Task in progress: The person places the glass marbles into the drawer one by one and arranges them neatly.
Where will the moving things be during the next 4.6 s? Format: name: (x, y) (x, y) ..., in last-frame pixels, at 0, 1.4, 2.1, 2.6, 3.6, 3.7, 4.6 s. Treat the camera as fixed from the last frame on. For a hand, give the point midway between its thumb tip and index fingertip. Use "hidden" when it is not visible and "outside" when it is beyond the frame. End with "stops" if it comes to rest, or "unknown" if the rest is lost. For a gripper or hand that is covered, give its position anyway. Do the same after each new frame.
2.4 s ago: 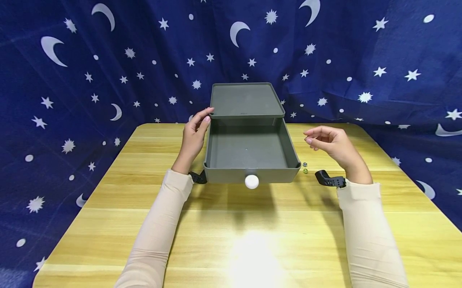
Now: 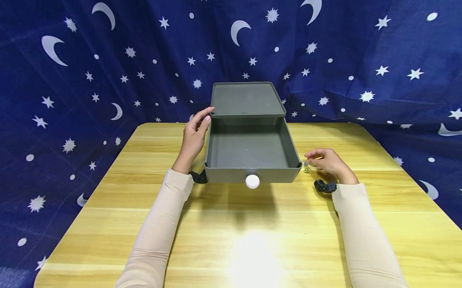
blue glass marble: (306, 164) (306, 164) (308, 163) (308, 158) (308, 144) (308, 142) (306, 136)
right hand: (315, 160) (313, 165) (314, 162) (316, 159) (316, 144) (316, 143) (315, 138)

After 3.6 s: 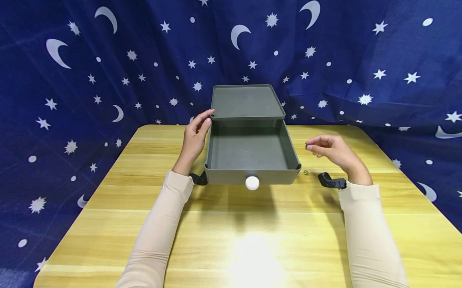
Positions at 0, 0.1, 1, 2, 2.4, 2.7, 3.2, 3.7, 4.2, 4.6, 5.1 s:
blue glass marble: (307, 146) (307, 144) (305, 138) (298, 137) (294, 141) (290, 144) (285, 146) (272, 167) hidden hidden hidden
right hand: (315, 146) (315, 145) (314, 140) (305, 140) (302, 142) (297, 146) (292, 147) (291, 148) (295, 146) (307, 140) (312, 139)

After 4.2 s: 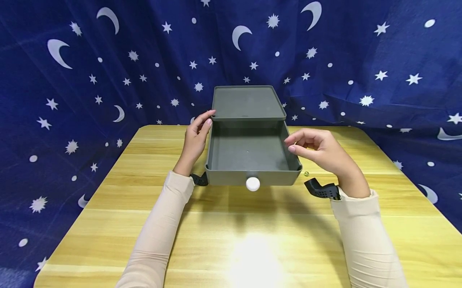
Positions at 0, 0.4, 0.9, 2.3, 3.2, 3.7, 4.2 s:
right hand: (296, 147) (308, 141) (313, 140) (312, 146) (313, 152) (312, 156) (312, 162)

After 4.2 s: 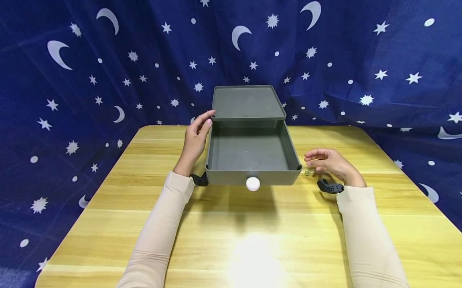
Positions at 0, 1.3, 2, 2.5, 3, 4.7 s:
right hand: (312, 162) (313, 172) (313, 176) (314, 175) (314, 171) (282, 190)

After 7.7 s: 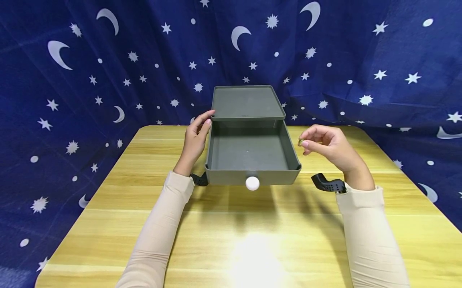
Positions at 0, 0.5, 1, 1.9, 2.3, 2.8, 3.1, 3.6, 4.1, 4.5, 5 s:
yellow-green glass marble: (300, 142) (294, 141) (285, 145) hidden hidden hidden hidden hidden hidden hidden hidden
right hand: (309, 143) (301, 143) (291, 146) (288, 147) (293, 145) (297, 148) (293, 156) (279, 172) (266, 190) (261, 192) (256, 191)

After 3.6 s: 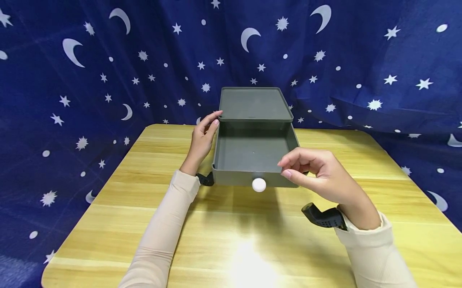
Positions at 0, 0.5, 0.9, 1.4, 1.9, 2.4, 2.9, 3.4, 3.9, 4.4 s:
gray-green drawer with white knob: (258, 154) (258, 154) (258, 154) (257, 154) (258, 154) (258, 150) (257, 147) (256, 142) (255, 137) (255, 133)
right hand: (288, 174) (274, 192) (269, 193) (264, 193) (264, 191) (263, 185) (260, 176) (259, 163) (259, 150) (259, 142)

